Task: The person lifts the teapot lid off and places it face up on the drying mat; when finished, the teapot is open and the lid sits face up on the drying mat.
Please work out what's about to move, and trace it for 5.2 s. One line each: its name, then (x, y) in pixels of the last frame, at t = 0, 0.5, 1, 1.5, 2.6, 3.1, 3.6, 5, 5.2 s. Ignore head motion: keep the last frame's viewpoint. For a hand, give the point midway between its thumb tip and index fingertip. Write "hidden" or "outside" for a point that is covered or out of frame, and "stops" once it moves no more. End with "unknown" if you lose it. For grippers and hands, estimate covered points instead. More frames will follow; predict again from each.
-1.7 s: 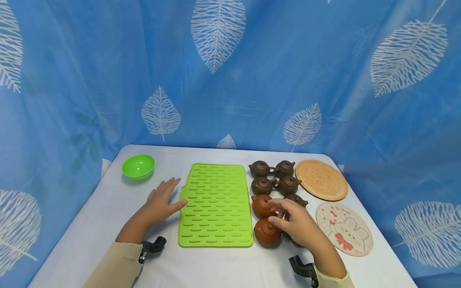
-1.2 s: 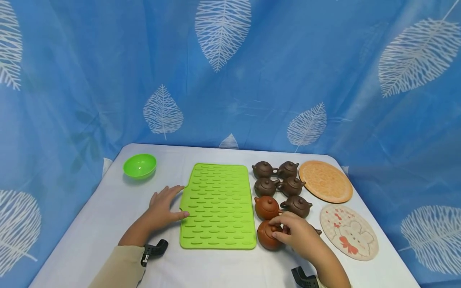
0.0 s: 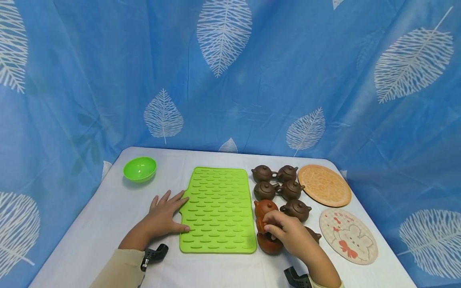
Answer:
reddish-brown clay teapot lid: (263, 225) (255, 221) (244, 219) (223, 223) (199, 234) (200, 234) (203, 229) stops
right hand: (265, 227) (259, 223) (245, 222) (225, 223) (200, 234) (202, 236) (208, 231) (252, 211) (263, 210)

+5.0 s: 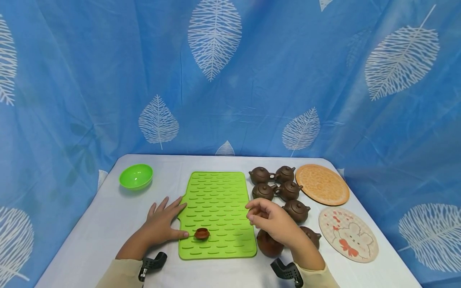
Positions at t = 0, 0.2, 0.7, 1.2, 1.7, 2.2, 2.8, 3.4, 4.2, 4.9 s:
dark brown clay teapot lid: (306, 236) (306, 236) (306, 236) (306, 236) (306, 237) (307, 237) (307, 229) (292, 225) (255, 218) (228, 227)
right hand: (249, 213) (260, 211) (289, 214) (305, 224) (310, 238) (310, 238) (312, 230) (292, 224) (255, 218) (229, 227)

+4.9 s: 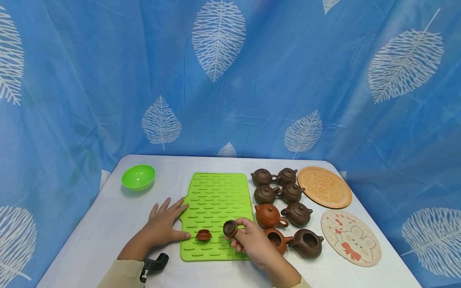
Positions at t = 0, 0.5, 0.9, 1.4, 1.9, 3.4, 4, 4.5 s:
right hand: (231, 228) (230, 235) (231, 238) (233, 239) (235, 235) (270, 210) stops

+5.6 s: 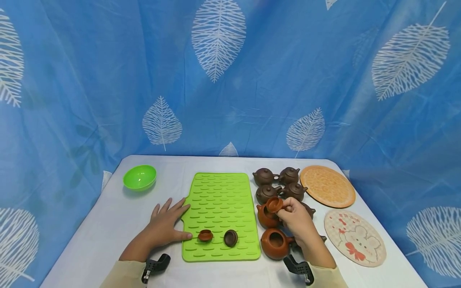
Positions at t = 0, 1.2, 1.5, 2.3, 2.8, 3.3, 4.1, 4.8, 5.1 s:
reddish-brown clay teapot lid: (274, 205) (244, 200) (232, 198) (206, 209) (206, 214) stops
right hand: (279, 209) (247, 204) (236, 203) (210, 213) (212, 219) (213, 222) (224, 210) (262, 195) (283, 192)

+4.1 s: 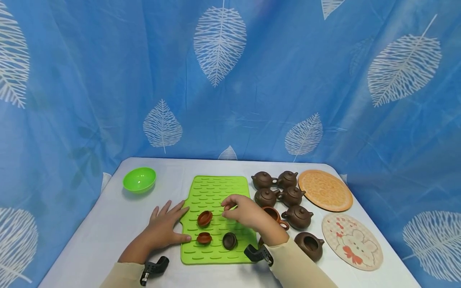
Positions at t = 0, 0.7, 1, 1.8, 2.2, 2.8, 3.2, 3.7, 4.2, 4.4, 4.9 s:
dark brown clay teapot lid: (300, 213) (300, 213) (300, 213) (300, 213) (300, 213) (300, 212) (299, 204) (298, 203) (294, 200) (289, 199) (271, 199)
right hand: (223, 212) (260, 197) (281, 195) (304, 201) (303, 208) (303, 210) (303, 203) (301, 204) (296, 201) (290, 201) (272, 200)

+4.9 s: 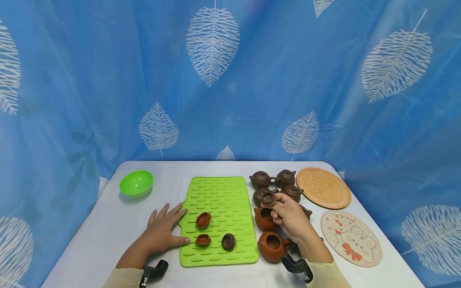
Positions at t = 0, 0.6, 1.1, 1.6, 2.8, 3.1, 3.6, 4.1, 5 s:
dark brown clay teapot lid: (268, 198) (241, 201) (229, 206) (225, 214) (226, 218) (227, 218) (229, 215) stops
right hand: (269, 199) (244, 201) (232, 206) (230, 213) (231, 220) (232, 217) (246, 192) (265, 183) (268, 193)

